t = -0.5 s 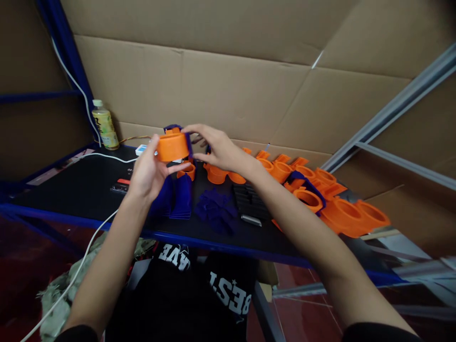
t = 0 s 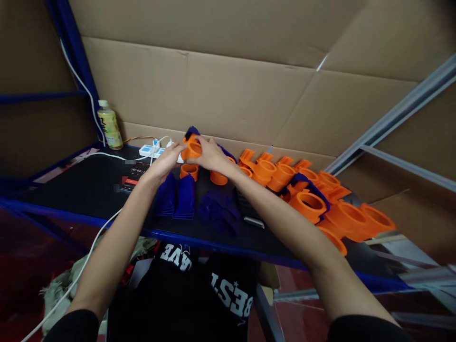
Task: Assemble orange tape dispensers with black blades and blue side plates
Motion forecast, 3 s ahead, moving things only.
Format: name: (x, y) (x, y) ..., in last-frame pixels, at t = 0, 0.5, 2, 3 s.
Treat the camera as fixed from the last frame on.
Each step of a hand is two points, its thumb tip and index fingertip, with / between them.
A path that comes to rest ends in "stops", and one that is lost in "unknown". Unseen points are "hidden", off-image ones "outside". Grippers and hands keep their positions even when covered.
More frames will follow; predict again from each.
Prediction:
orange and blue tape dispenser: (191, 147) (190, 156) stops
orange dispenser body: (244, 172) (244, 172) hidden (199, 237)
left hand: (189, 144)/(188, 140) (158, 175)/(171, 171) (183, 202)/(198, 202) (201, 206)/(203, 198)
right hand: (185, 161)/(194, 137) (183, 170)/(191, 151) unknown

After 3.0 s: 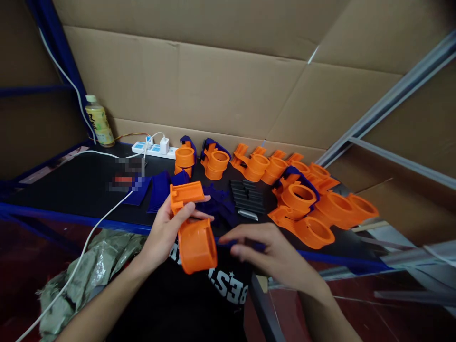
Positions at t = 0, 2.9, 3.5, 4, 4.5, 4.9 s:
orange and blue tape dispenser: (217, 157) (215, 156) (209, 155) stops
orange dispenser body: (193, 231) (205, 255) (206, 255) (205, 252) stops
left hand: (195, 201)/(197, 193) (214, 211)/(214, 213) (215, 211)/(214, 213) (213, 210)/(213, 212) stops
right hand: (231, 244)/(224, 242) (213, 176)/(213, 158) (208, 177)/(206, 161) (210, 177)/(208, 161) (260, 194)/(253, 189) (262, 201)/(256, 198)

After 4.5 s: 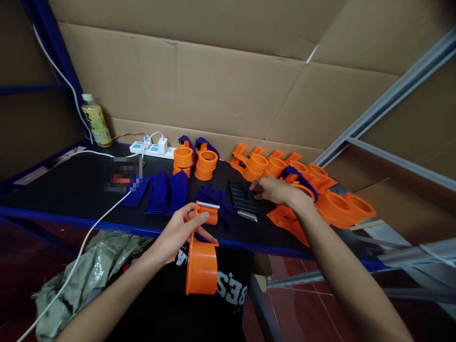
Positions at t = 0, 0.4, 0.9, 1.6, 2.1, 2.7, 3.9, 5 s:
orange dispenser body: (202, 253) (202, 252) (203, 255) (203, 255) (203, 255) (210, 256) (189, 248) (197, 256)
serrated metal blade: (208, 204) (208, 205) (211, 207) (210, 207) (211, 207) (206, 204) (189, 196) (194, 200)
black plastic roller: hidden hidden hidden hidden (258, 190) (209, 210) (188, 202) (194, 206)
small blue plastic clip: hidden hidden hidden hidden hidden hidden (215, 196) (210, 211)
left hand: (211, 213)/(209, 213) (211, 212)/(209, 212) (213, 215)/(211, 214) (212, 215)/(212, 214) (213, 214)/(211, 213) (215, 215)/(212, 211) (182, 192)/(197, 206) (200, 210)/(201, 207)
right hand: (258, 194)/(251, 189) (260, 201)/(255, 198) (259, 194)/(253, 191) (257, 191)/(250, 187) (253, 192)/(250, 187) (217, 212)/(213, 206) (219, 201)/(208, 192) (210, 219)/(207, 198)

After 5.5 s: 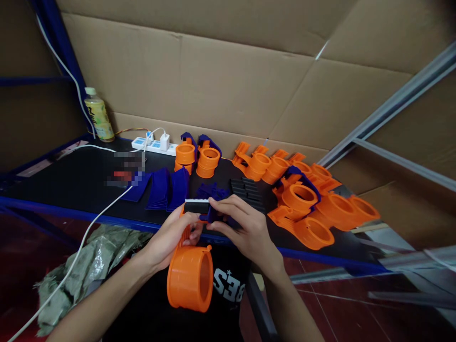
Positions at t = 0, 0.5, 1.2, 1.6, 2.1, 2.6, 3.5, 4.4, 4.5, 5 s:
orange dispenser body: (190, 263) (201, 278) (183, 255) (184, 260) (188, 244) (201, 226) (206, 229) (203, 252) (202, 258) (201, 276)
serrated metal blade: (197, 200) (203, 204) hidden hidden hidden hidden hidden (186, 246) (186, 251) (185, 271)
black plastic roller: (197, 207) (205, 214) (176, 201) hidden hidden hidden hidden hidden hidden hidden
small blue plastic clip: (209, 216) (220, 222) hidden hidden hidden hidden hidden hidden hidden hidden
blue side plate: hidden (181, 182) (181, 178) (189, 168) (216, 208) (214, 211) (216, 214) (222, 260) (221, 265) (221, 279)
left hand: (202, 213)/(199, 214) (195, 221)/(210, 203) (171, 209)/(192, 193) (167, 188)/(192, 186) (183, 194)/(198, 193) (188, 200)/(182, 178) (190, 206)/(183, 180) (213, 321)/(208, 221) (213, 325)/(210, 227) outside/(212, 242)
right hand: (211, 226)/(208, 203) (235, 224)/(221, 211) (185, 181)/(187, 170) (196, 168)/(196, 150) (226, 218)/(224, 213) (210, 226)/(213, 210) (214, 224)/(217, 209) (225, 242)/(229, 233) (226, 245)/(231, 237) (225, 261)/(233, 250)

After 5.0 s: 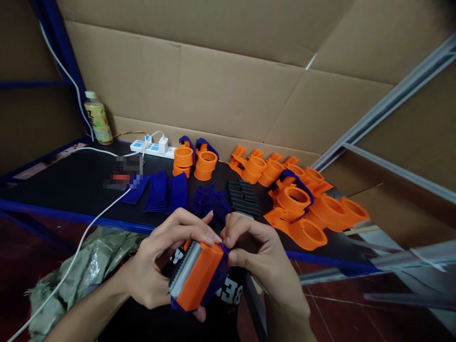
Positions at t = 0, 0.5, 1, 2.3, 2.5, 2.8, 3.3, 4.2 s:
orange dispenser body: (199, 275) (203, 275) (196, 228) (222, 168) stops
serrated metal blade: (184, 269) (187, 271) (160, 203) hidden hidden hidden hidden hidden
blue side plate: (217, 275) (221, 271) (200, 210) (219, 156) stops
left hand: (201, 341)/(209, 240) (207, 326)/(213, 242) (185, 213)/(168, 193) (236, 266)/(250, 255) (236, 267)/(250, 258) (237, 276)/(252, 263) (237, 269)/(250, 262) (232, 258)/(243, 255)
right hand: (222, 259)/(229, 249) (223, 253)/(232, 251) (202, 257)/(207, 214) (218, 164)/(228, 164) (217, 164)/(228, 163) (218, 163)/(226, 164) (229, 165)/(228, 157) (308, 235)/(318, 224)

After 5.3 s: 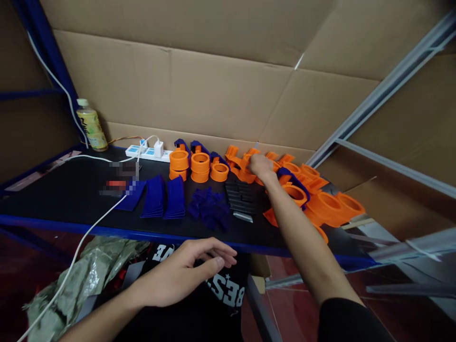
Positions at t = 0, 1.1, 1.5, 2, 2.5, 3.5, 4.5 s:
orange dispenser body: (248, 163) (189, 257) (190, 258) (199, 264) (203, 278) (203, 275) hidden
serrated metal blade: (243, 217) (241, 216) (240, 217) (222, 221) (216, 221) (216, 220) hidden
left hand: (226, 260)/(240, 256) (206, 224)/(207, 220) (208, 224)/(209, 223) (217, 231)/(215, 223) (216, 233)/(216, 228) (216, 231)/(217, 228) unknown
right hand: (249, 165)/(253, 162) (250, 219)/(246, 216) (251, 219)/(248, 219) (231, 225)/(227, 224) (230, 211)/(222, 205) (243, 179)/(239, 177) (241, 175)/(239, 172)

